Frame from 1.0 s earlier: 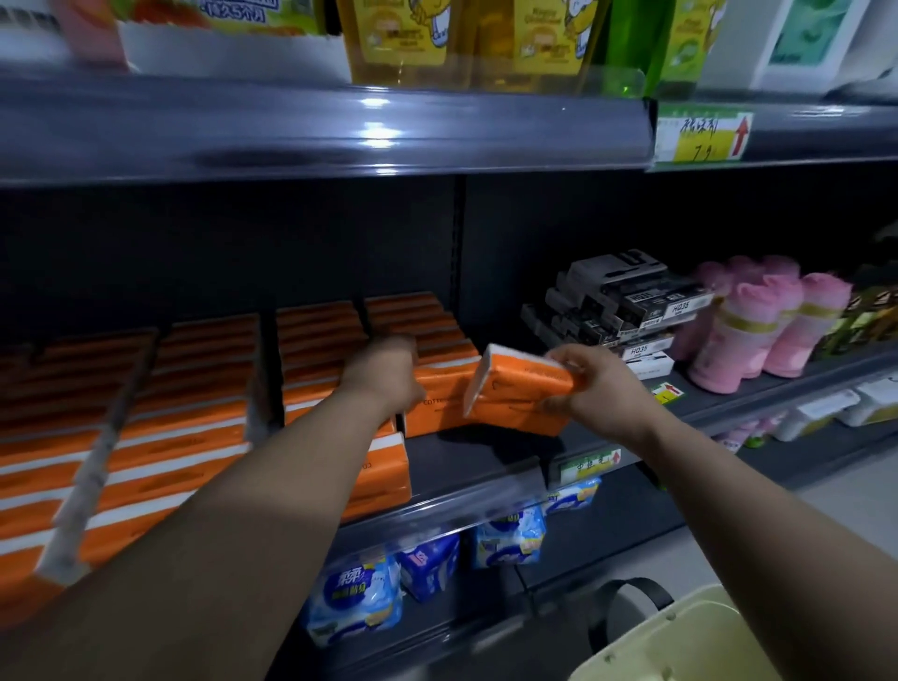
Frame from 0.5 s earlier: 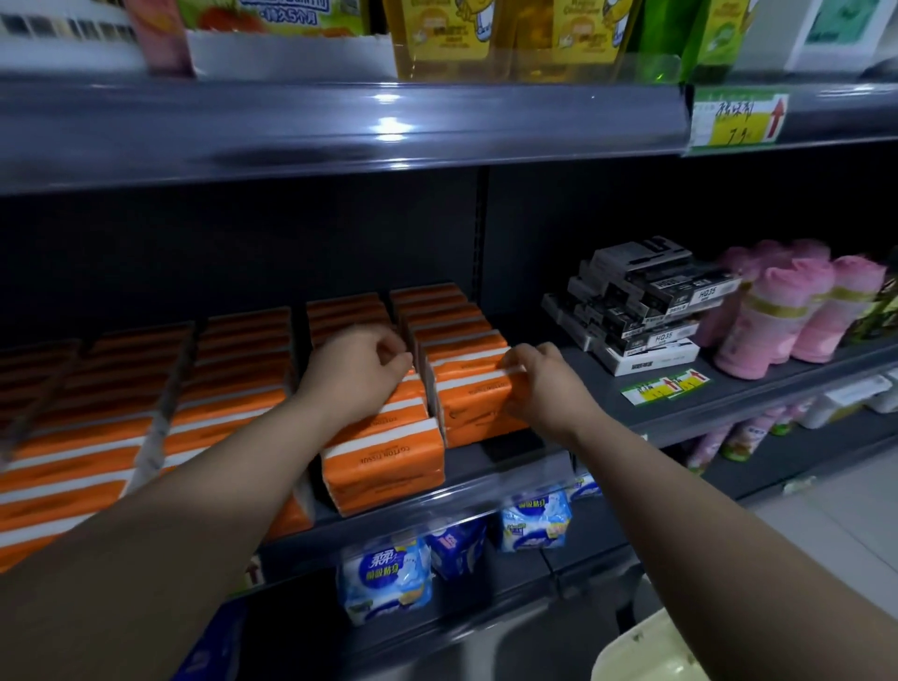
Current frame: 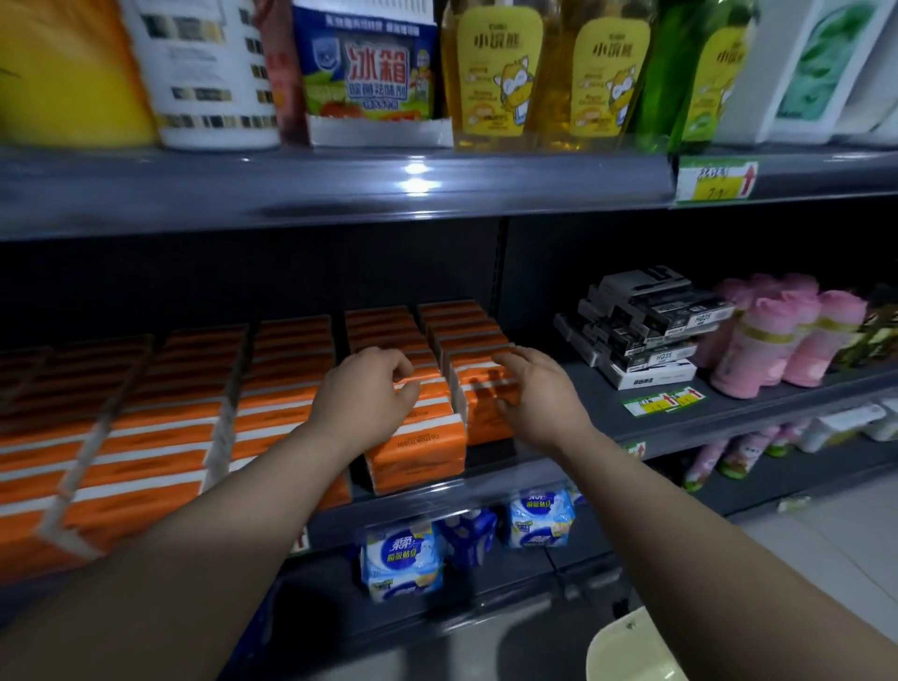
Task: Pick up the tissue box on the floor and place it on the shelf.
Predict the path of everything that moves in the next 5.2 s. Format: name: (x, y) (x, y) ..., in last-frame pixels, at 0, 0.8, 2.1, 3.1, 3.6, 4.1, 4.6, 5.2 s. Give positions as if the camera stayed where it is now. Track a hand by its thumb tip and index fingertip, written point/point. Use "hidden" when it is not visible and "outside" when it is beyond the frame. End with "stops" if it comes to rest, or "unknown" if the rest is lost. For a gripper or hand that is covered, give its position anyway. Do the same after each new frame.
orange tissue pack: (487, 403) (499, 433) (499, 433) (499, 433) (499, 433) (499, 433) hidden hidden
orange tissue pack: hidden hidden outside outside outside (217, 573) (528, 413) (513, 417)
orange tissue pack: hidden outside outside outside outside (391, 585) (655, 403) (617, 417)
left hand: (418, 375)/(413, 365) outside outside outside outside (183, 557)/(89, 506) (526, 417)/(510, 378) (509, 412)/(504, 383)
right hand: (497, 399)/(496, 354) outside/(3, 664) outside outside outside (426, 558)/(448, 513) (645, 413)/(668, 389) (624, 439)/(633, 408)

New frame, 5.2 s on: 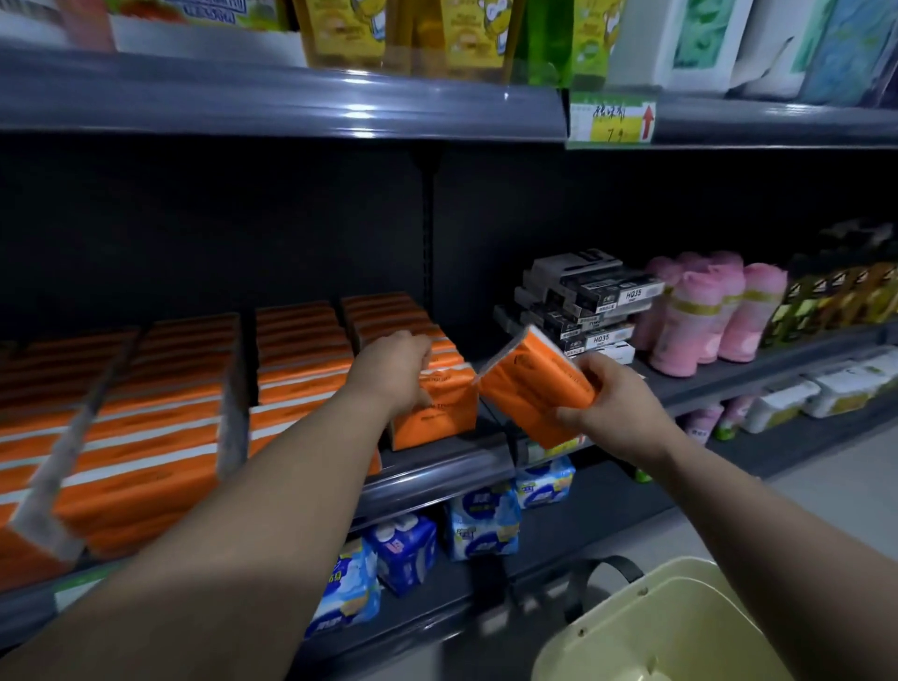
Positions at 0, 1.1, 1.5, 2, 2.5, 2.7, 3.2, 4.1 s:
orange tissue pack: (436, 406) (430, 382) (430, 382) (430, 382) hidden hidden hidden hidden
orange tissue pack: (536, 388) (430, 423) (435, 427) (432, 431) (419, 432) stops
left hand: (433, 401)/(425, 369) (342, 403)/(279, 375) (342, 408)/(269, 385) (315, 401)/(284, 382) (267, 390)/(250, 383) (253, 372)/(235, 344) (252, 394)/(257, 377) (211, 405)/(222, 404)
right hand: (553, 417)/(561, 383) (465, 413)/(461, 379) (471, 417)/(473, 359) (459, 394)/(470, 355) (414, 369)/(410, 339) (355, 371)/(355, 349) (343, 381)/(346, 370) (329, 379)/(344, 350)

